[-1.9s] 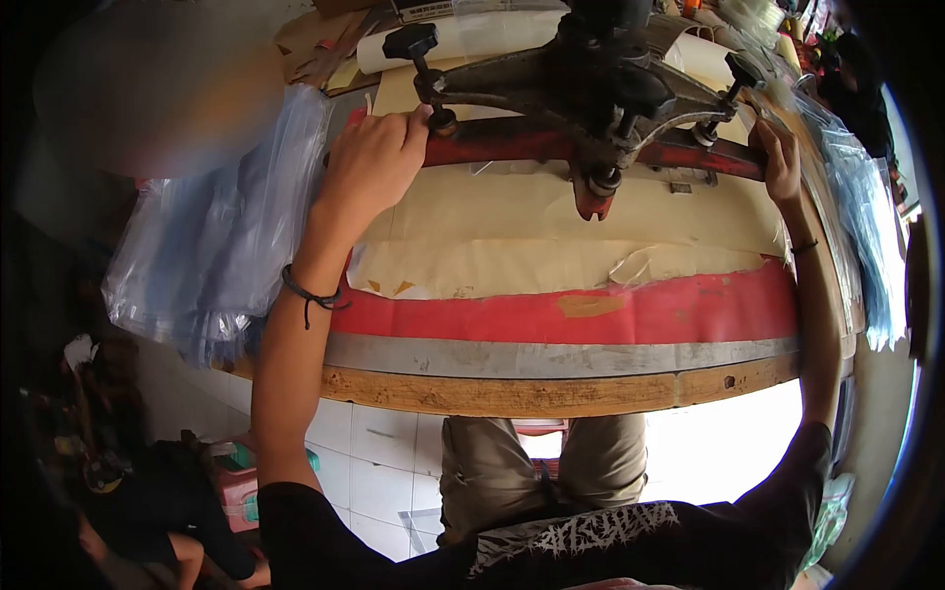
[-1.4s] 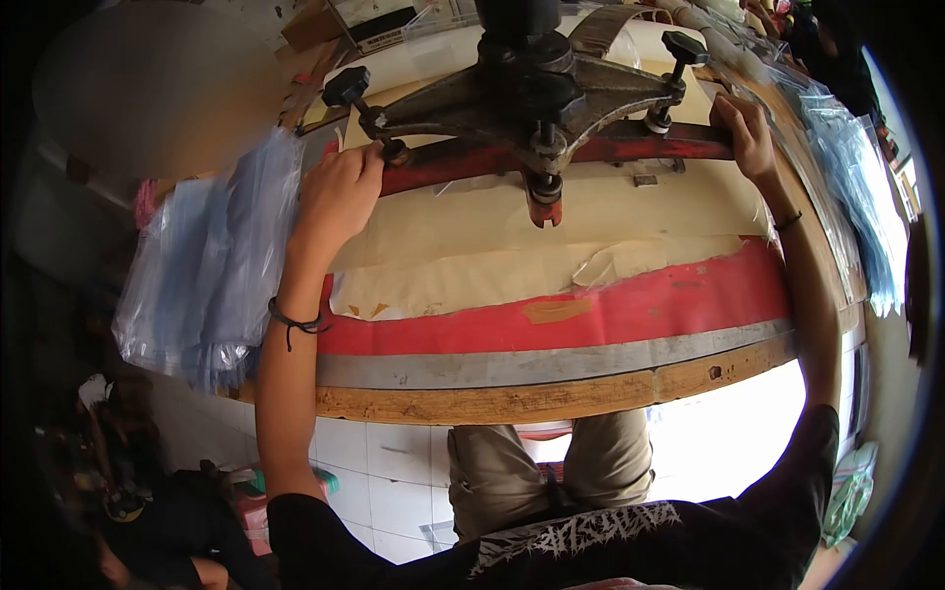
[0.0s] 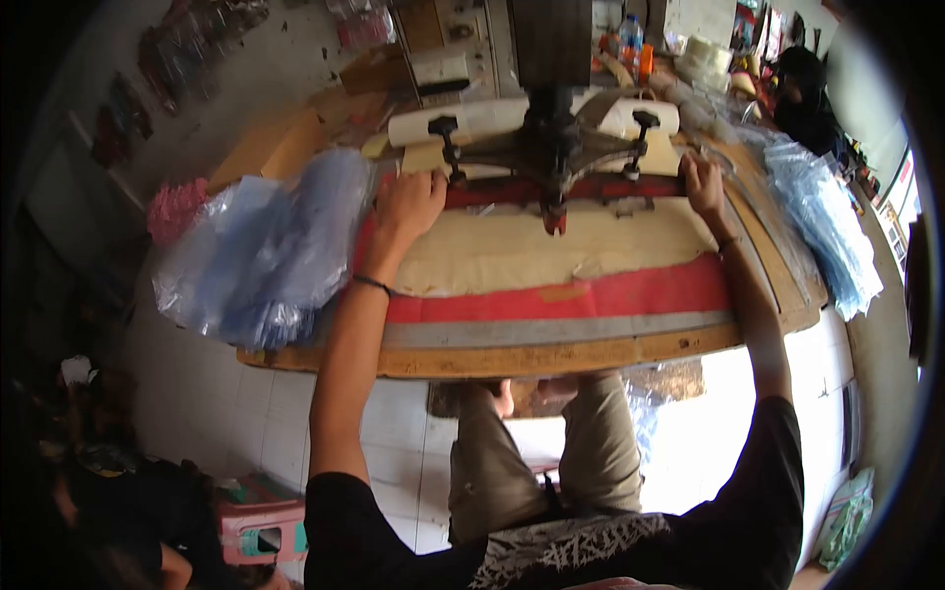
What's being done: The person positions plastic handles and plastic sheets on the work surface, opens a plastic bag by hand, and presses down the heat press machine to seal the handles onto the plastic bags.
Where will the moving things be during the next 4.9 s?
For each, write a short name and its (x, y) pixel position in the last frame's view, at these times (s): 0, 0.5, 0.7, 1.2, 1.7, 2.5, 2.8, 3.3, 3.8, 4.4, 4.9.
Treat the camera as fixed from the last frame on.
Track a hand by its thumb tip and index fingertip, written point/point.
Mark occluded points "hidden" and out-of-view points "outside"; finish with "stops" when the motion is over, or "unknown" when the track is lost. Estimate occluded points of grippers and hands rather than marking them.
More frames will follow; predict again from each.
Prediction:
left hand: (439, 175)/(429, 189) (440, 172)/(429, 185) (439, 173)/(429, 183) (440, 174)/(433, 181) (436, 177)/(435, 180) (428, 167)/(428, 170) (431, 165)/(426, 169) (432, 163)/(427, 170) (433, 162)/(430, 176) (432, 162)/(429, 172) (433, 158)/(427, 166)

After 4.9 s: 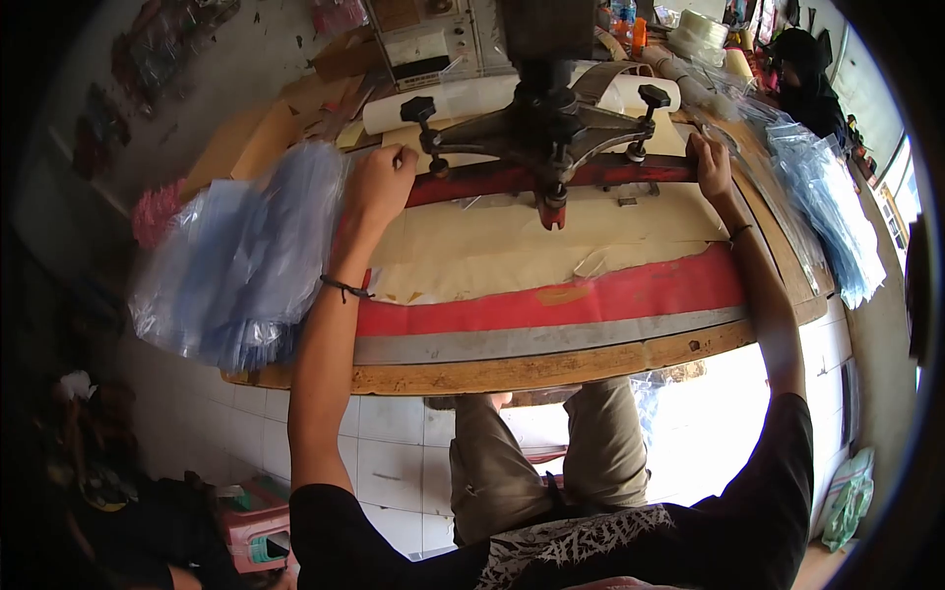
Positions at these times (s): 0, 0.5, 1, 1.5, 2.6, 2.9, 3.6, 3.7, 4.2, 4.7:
left hand: (410, 147)/(405, 156) (409, 152)/(400, 160) (413, 150)/(402, 159) (412, 149)/(403, 158) (413, 147)/(403, 159) (411, 150)/(402, 159) (413, 153)/(407, 167) (413, 153)/(408, 166) (418, 160)/(409, 161) (497, 243)/(492, 226)
right hand: (696, 133)/(693, 154) (694, 135)/(692, 151) (695, 135)/(693, 152) (696, 134)/(695, 154) (697, 132)/(696, 151) (698, 136)/(695, 154) (694, 136)/(694, 156) (693, 136)/(693, 155) (694, 136)/(700, 156) (656, 214)/(669, 220)

